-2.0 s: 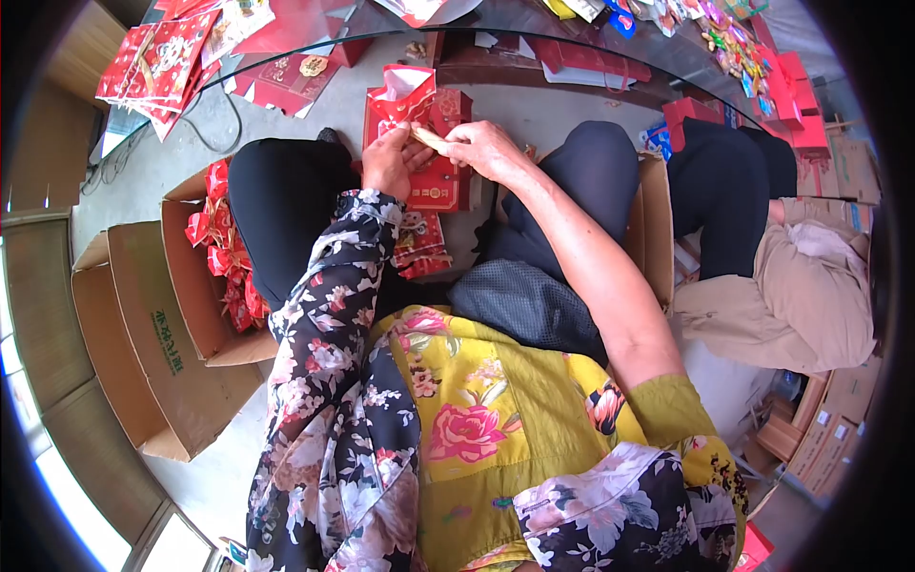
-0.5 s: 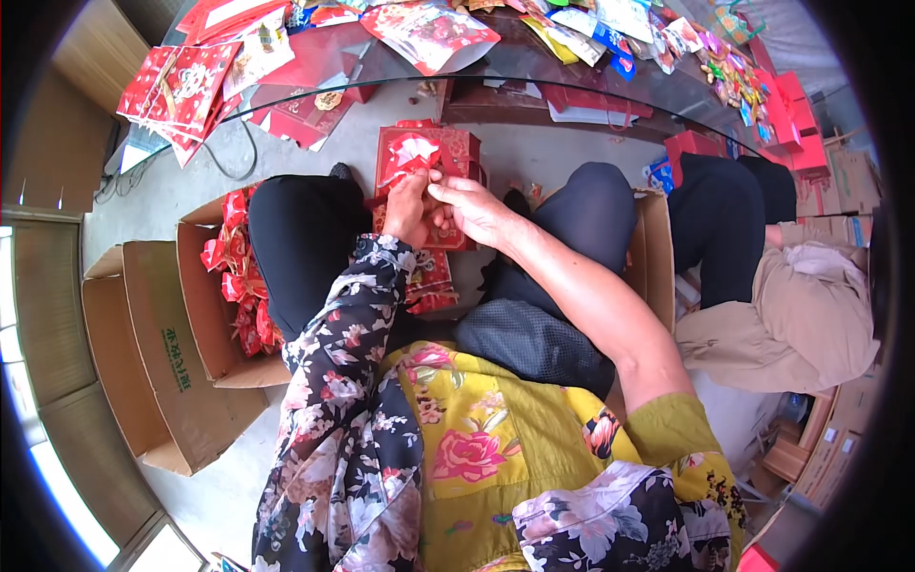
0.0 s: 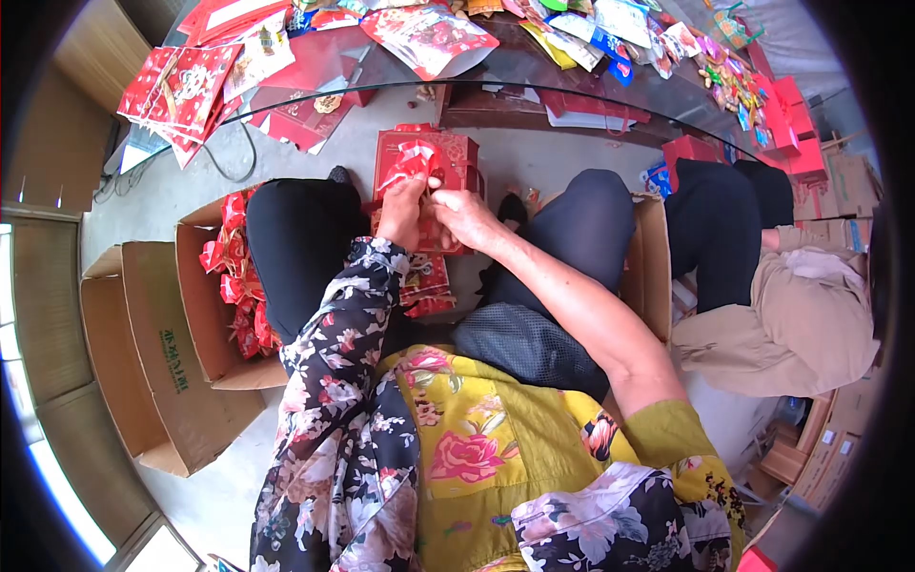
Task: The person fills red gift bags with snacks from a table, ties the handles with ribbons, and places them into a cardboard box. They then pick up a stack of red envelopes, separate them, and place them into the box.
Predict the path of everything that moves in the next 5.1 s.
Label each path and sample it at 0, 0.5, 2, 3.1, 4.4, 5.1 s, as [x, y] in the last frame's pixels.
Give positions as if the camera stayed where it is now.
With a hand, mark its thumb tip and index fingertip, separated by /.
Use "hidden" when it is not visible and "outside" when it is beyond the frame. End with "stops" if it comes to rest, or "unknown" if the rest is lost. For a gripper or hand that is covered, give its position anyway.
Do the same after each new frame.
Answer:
filled red gift bag with gold ribbon: [413, 172] [424, 151] [446, 164] [449, 178] [442, 175] [442, 176]
left hand: [416, 175]/[434, 184] [425, 174]/[419, 169] [429, 164]/[436, 157] [438, 168]/[440, 162] [434, 172]/[437, 161] [444, 163]/[448, 171]
right hand: [431, 207]/[431, 218] [434, 174]/[435, 175] [446, 158]/[440, 156] [448, 170]/[450, 172] [448, 177]/[452, 172] [456, 161]/[463, 156]

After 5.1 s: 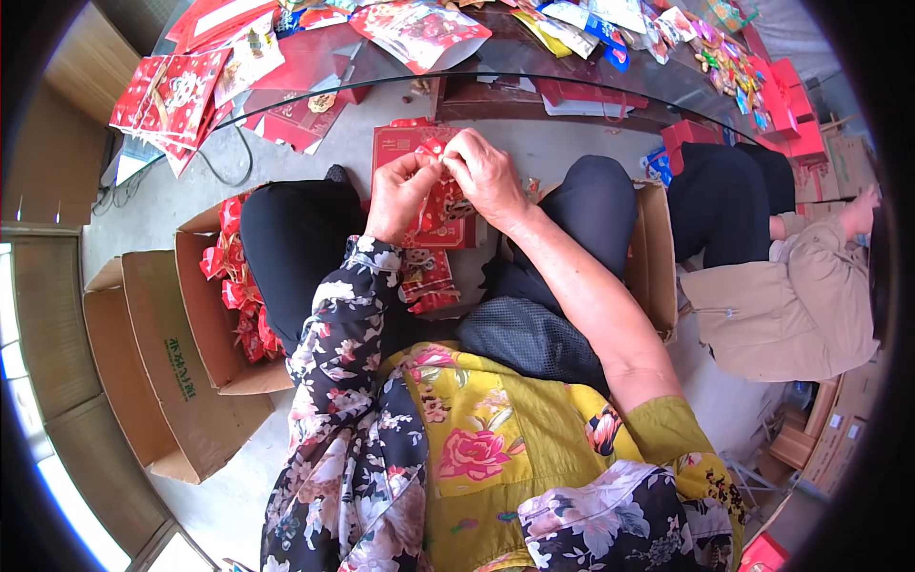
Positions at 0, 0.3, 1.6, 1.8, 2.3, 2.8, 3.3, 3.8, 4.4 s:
filled red gift bag with gold ribbon: [436, 174] [437, 169] [429, 159] [429, 159] [427, 158] [436, 164] [445, 168] [430, 174] [225, 203]
left hand: [438, 161]/[442, 169] [427, 157]/[431, 168] [395, 160]/[399, 162] [396, 160]/[398, 163] [396, 162]/[396, 164] [406, 157]/[412, 161] [426, 167]/[430, 157] [441, 183]/[436, 167] [197, 225]/[154, 226]
right hand: [450, 158]/[457, 153] [447, 162]/[454, 156] [472, 132]/[451, 146] [458, 146]/[457, 162] [444, 171]/[448, 182] [468, 134]/[467, 146] [459, 157]/[457, 142] [447, 158]/[440, 146] [482, 123]/[477, 110]

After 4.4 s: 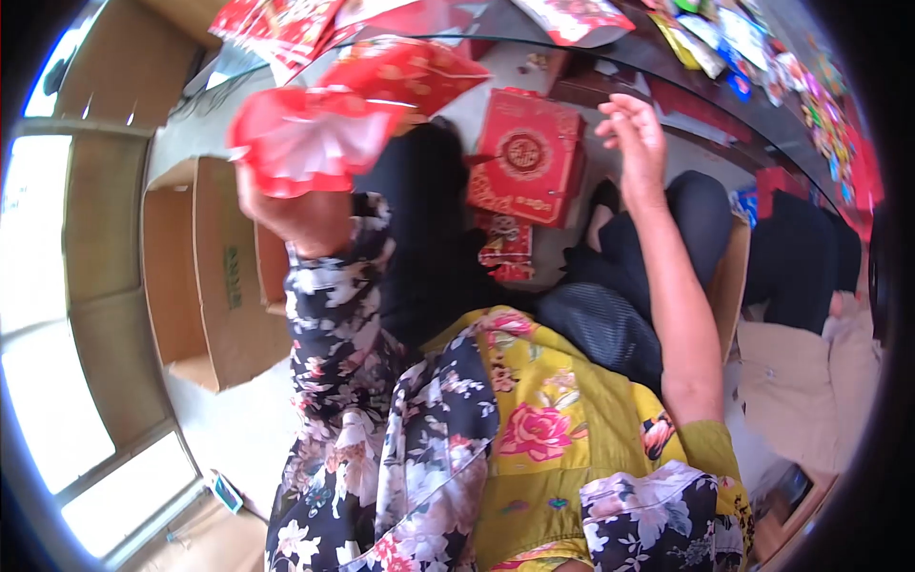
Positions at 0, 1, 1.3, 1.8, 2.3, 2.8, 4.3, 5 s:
filled red gift bag with gold ribbon: [350, 114] [265, 248] [275, 227] [282, 221] [294, 176] hidden hidden hidden
stack of flat red gift bags: [279, 20] [279, 20] [279, 20] [279, 20] [279, 20] [279, 20] [279, 16] [205, 17]
left hand: [326, 123]/[270, 115] [256, 250]/[248, 249] [272, 228]/[265, 226] [279, 229]/[265, 227] [214, 198]/[191, 197] [237, 72]/[225, 70] [247, 26]/[251, 28] [163, 16]/[179, 9]
right hand: [617, 112]/[613, 98] [570, 132]/[560, 126] [564, 141]/[554, 136] [555, 148]/[545, 144] [556, 147]/[548, 143] [559, 147]/[552, 143] [545, 155]/[543, 152] [548, 160]/[546, 155]

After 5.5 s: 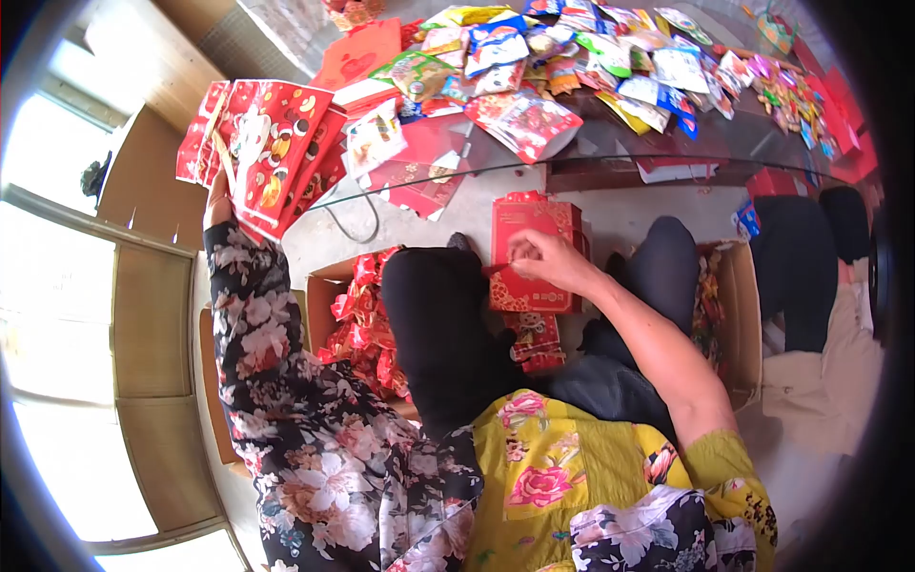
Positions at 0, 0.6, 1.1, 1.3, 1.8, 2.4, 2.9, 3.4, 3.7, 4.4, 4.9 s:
stack of flat red gift bags: [262, 147] [455, 233] [497, 277] [535, 255] [528, 261] [538, 269] [538, 269] [531, 265] [531, 262] [521, 244] [523, 240]
red gift bag with lion print: hidden [537, 243] [588, 216] [602, 190] [586, 197] [570, 212] [573, 203] [579, 199] [575, 200] [571, 201] [567, 206]
left hand: [202, 155]/[224, 139] [397, 227]/[426, 220] [451, 262]/[463, 258] [505, 237]/[509, 235] [507, 265]/[507, 257] [478, 208]/[466, 199] [520, 266]/[514, 248] [515, 246]/[507, 217] [512, 236]/[505, 225] [487, 220]/[473, 220] [499, 219]/[484, 216]
right hand: [517, 265]/[515, 250] [544, 246]/[529, 244] [604, 218]/[603, 208] [619, 200]/[620, 190] [603, 199]/[611, 200] [585, 207]/[593, 210] [594, 200]/[598, 202] [603, 197]/[608, 202] [599, 197]/[604, 203] [596, 197]/[601, 202] [591, 201]/[596, 203]

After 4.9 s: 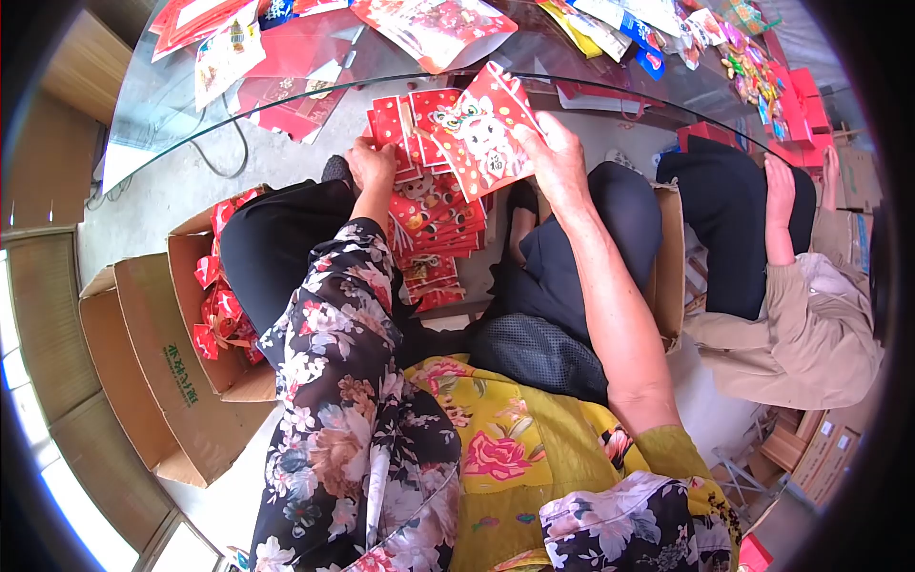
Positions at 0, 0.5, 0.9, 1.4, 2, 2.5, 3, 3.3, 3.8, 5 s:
stack of flat red gift bags: [425, 172] [522, 227] stops
red gift bag with lion print: [485, 132] [465, 164] [453, 172] [453, 171] [481, 173] [457, 178] [473, 169] [480, 173] [479, 174] [463, 165]
left hand: [392, 146]/[373, 143] [407, 101]/[402, 102] [428, 155]/[417, 149] [412, 133]/[418, 130] [399, 120]/[408, 125] [451, 146]/[455, 150] [461, 154]/[459, 151] [475, 173]/[471, 160] [476, 167]/[470, 156] [431, 146]/[429, 137]
right hand: [518, 128]/[522, 131] [490, 154]/[489, 145] [471, 172]/[469, 160] [479, 153]/[479, 147] [506, 140]/[504, 147] [463, 169]/[470, 170] [484, 145]/[477, 154] [489, 141]/[479, 154] [485, 142]/[476, 155] [502, 144]/[507, 143]

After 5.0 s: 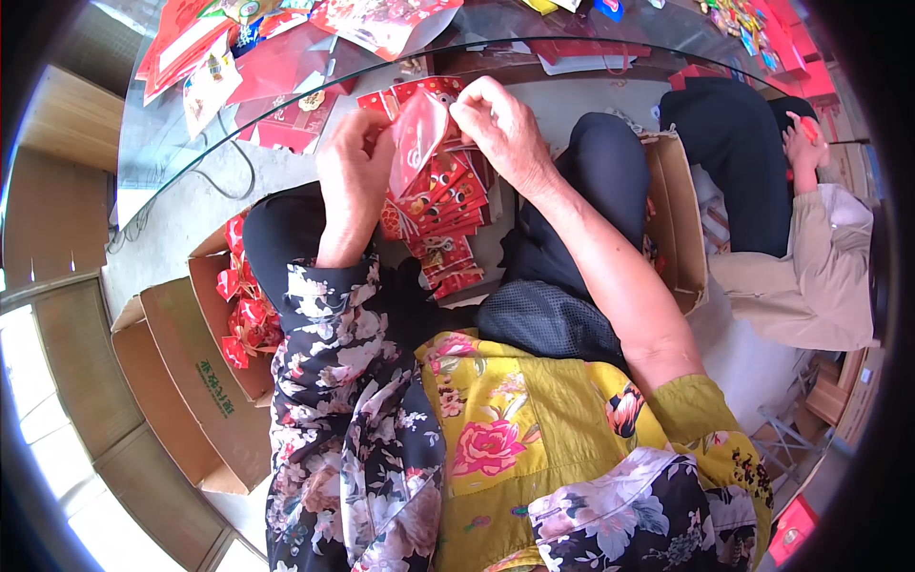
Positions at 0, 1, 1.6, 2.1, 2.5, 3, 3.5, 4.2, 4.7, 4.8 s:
red gift bag with lion print: [420, 143] [416, 125] [399, 149] [444, 162] [465, 157] [453, 149] [442, 143] [429, 140] [436, 142] [437, 141]
white and red snack packet: hidden outside outside outside outside outside outside outside [469, 91] [469, 108]
left hand: [385, 131]/[382, 124] [440, 162]/[437, 141] [440, 186]/[449, 171] [480, 219]/[498, 199] [466, 207]/[476, 194] [447, 181]/[446, 174] [439, 176]/[441, 169] [429, 171]/[432, 161] stops
right hand: [454, 114]/[461, 112] [458, 112]/[466, 110] [451, 127]/[441, 126] [451, 160]/[448, 169] [455, 144]/[445, 159] [485, 103]/[467, 110] outside outside [546, 80]/[532, 81] [541, 99]/[528, 99]

